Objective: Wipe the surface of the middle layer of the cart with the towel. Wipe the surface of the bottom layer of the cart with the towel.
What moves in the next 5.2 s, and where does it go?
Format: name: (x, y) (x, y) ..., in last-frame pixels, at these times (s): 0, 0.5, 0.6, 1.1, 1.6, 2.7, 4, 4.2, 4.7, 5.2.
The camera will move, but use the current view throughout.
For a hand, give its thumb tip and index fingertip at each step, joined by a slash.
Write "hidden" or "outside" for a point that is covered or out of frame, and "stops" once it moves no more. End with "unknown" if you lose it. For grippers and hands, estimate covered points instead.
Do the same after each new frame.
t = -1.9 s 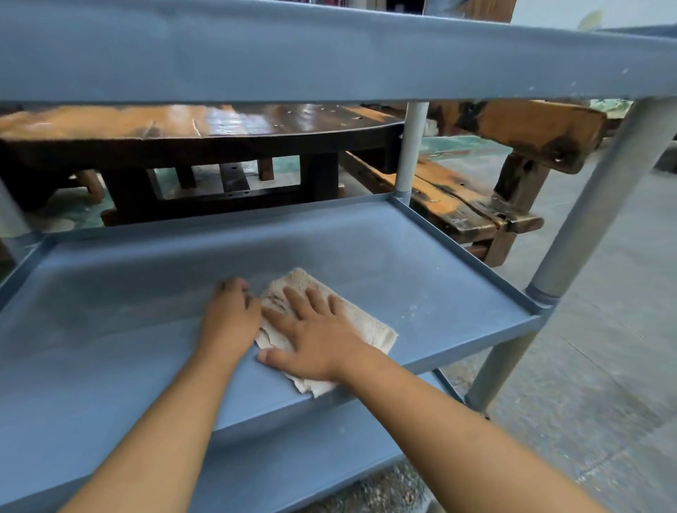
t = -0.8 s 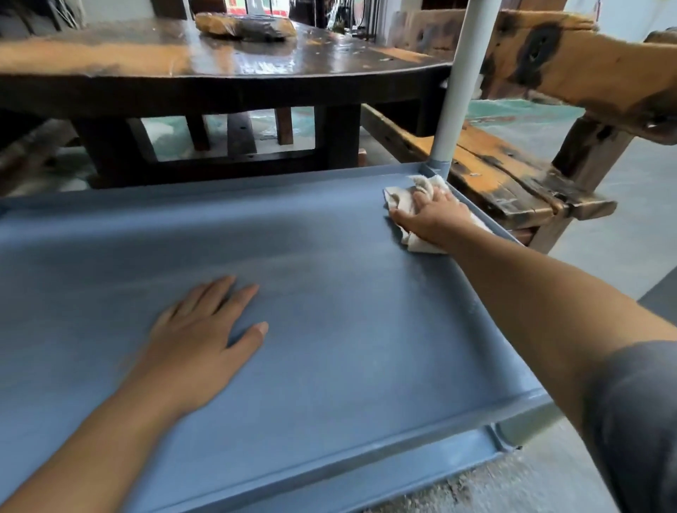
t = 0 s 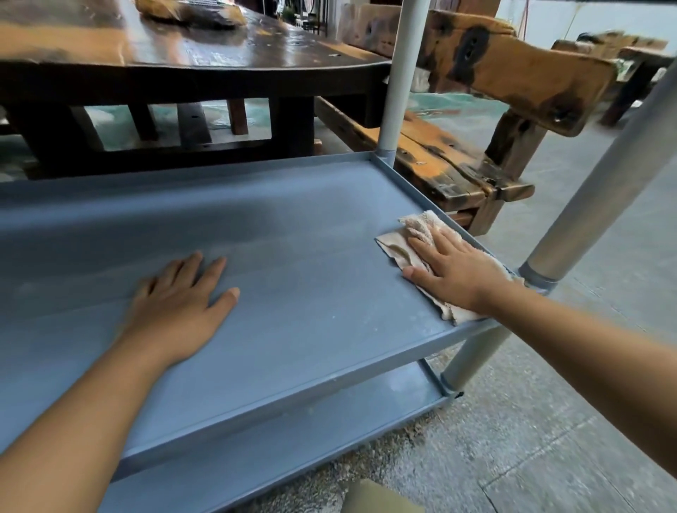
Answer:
white towel: (439, 264) (286, 314) (263, 324) (332, 296) (436, 267) (54, 426) outside outside outside (114, 474)
left hand: (232, 289)/(220, 255) (200, 254)/(207, 242) (199, 250)/(196, 234) (197, 276)/(189, 264) (189, 299)/(186, 271) outside outside outside outside outside
right hand: (405, 267)/(410, 232) (224, 329)/(239, 273) (190, 341)/(206, 282) (291, 314)/(300, 258) (404, 274)/(410, 232) outside outside/(59, 494) outside (149, 491)/(156, 477) (176, 482)/(167, 478)

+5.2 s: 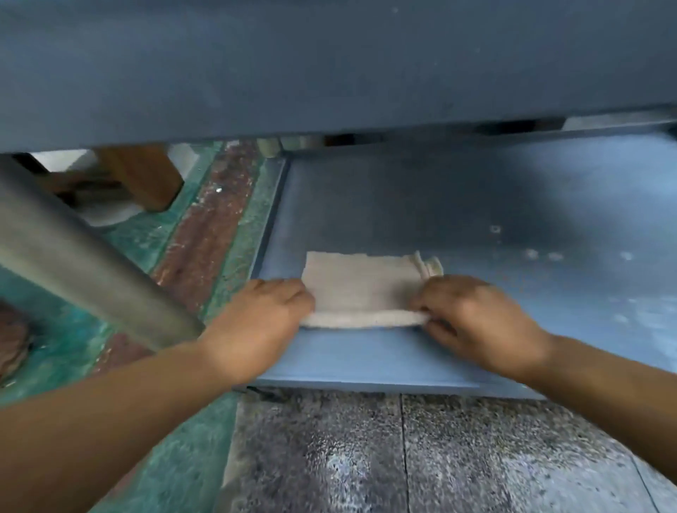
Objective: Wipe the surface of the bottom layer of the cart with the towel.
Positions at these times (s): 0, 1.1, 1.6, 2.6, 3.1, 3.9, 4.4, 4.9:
white towel: (365, 289) (372, 265) (468, 209) (437, 319) (510, 232) (510, 270) (493, 310) (547, 260)
left hand: (292, 319)/(309, 309) (304, 290)/(291, 261) (321, 299)/(310, 263) (347, 263)/(342, 256) (399, 283)/(358, 253) (399, 288)/(373, 255) (396, 271)/(402, 261) (467, 289)/(432, 250)
right hand: (430, 327)/(423, 317) (342, 283)/(329, 245) (424, 199)/(430, 177) (404, 361)/(368, 327) (474, 237)/(458, 206) (471, 283)/(451, 246) (466, 349)/(431, 308) (514, 277)/(496, 235)

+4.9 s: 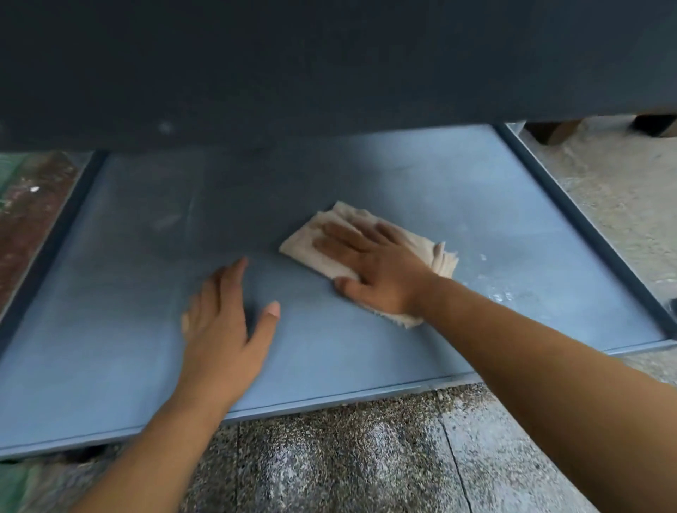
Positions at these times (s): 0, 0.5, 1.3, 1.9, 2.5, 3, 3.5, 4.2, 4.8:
white towel: (368, 259) (508, 217) (466, 245) (365, 309) (580, 284) (561, 279) (412, 217) (296, 245) (539, 280)
left hand: (271, 305)/(240, 261) (292, 317)/(262, 278) (297, 310)/(274, 265) (289, 302)/(275, 269) (353, 323)/(340, 271) (123, 344)/(123, 296) (119, 343)/(120, 293) (122, 344)/(120, 296) (128, 339)/(122, 295)
right hand: (338, 280)/(321, 237) (469, 215)/(476, 187) (419, 246)/(414, 211) (322, 335)/(307, 286) (531, 289)/(530, 242) (532, 277)/(533, 237) (362, 204)/(380, 184) (255, 268)/(257, 223) (502, 298)/(486, 254)

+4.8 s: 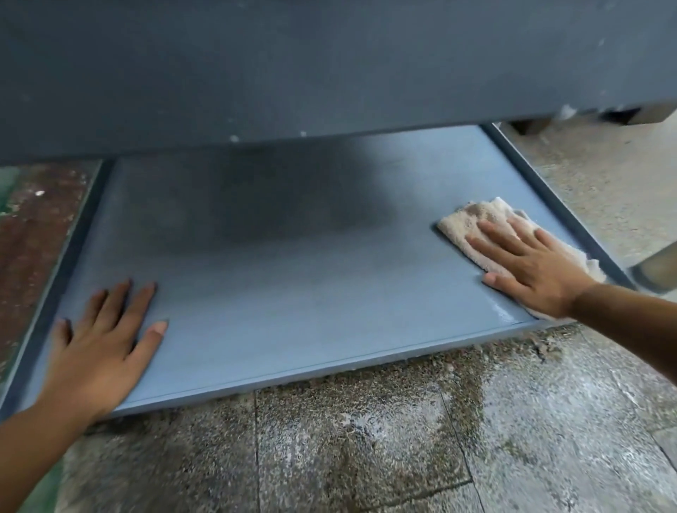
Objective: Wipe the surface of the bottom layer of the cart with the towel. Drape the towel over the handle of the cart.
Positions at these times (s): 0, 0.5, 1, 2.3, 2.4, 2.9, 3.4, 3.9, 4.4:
white towel: (515, 254) (329, 298) (216, 331) (35, 423) hidden hidden hidden hidden hidden
left hand: (156, 321)/(146, 284) (155, 322)/(148, 285) (127, 303)/(146, 286) outside unknown
right hand: (484, 271)/(470, 234) (318, 338)/(284, 313) (200, 384)/(170, 357) (239, 358)/(244, 336) unknown

